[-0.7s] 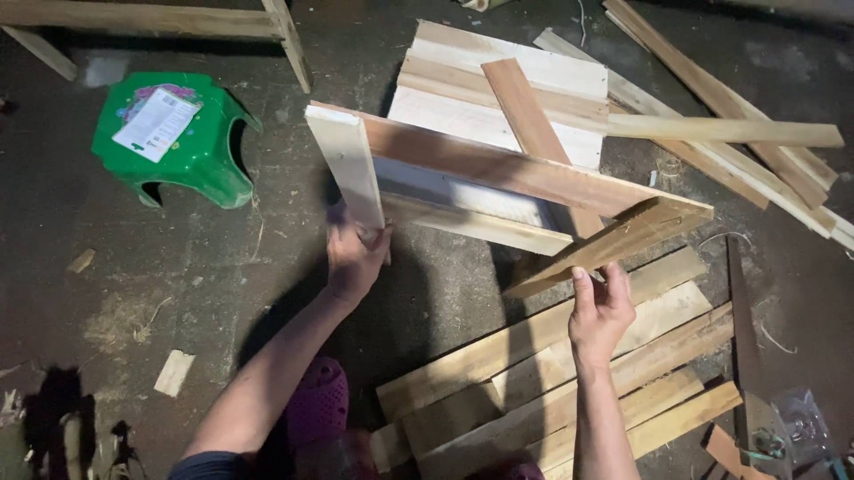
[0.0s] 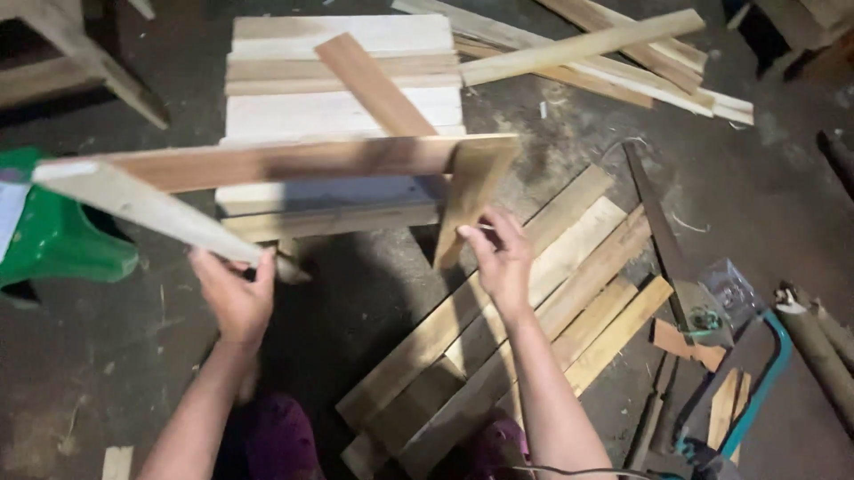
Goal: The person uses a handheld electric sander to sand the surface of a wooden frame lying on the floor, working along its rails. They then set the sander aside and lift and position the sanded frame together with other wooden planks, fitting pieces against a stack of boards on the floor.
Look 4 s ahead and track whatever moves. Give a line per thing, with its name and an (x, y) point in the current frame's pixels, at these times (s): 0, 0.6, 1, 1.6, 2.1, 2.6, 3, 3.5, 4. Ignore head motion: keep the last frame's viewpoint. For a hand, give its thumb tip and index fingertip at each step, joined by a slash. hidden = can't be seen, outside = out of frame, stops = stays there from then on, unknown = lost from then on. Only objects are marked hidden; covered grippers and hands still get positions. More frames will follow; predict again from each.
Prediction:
wooden frame with two legs and two rails: (300, 173) (283, 182) (328, 178) (354, 178) (354, 181) (355, 172) (353, 171) (351, 170) (330, 177)
left hand: (270, 252)/(219, 242) (268, 256)/(211, 243) (223, 259)/(217, 246) (229, 258)/(227, 244) (264, 255)/(213, 243) (263, 257)/(223, 257) (256, 257)/(222, 266) (221, 256)/(213, 250) (225, 257)/(219, 263)
right hand: (458, 229)/(472, 210) (457, 231)/(468, 215) (462, 238)/(474, 223) (470, 243)/(482, 228) (466, 247)/(478, 235) (467, 246)/(479, 230) (464, 245)/(477, 230) (464, 246)/(477, 231) (463, 238)/(472, 229)

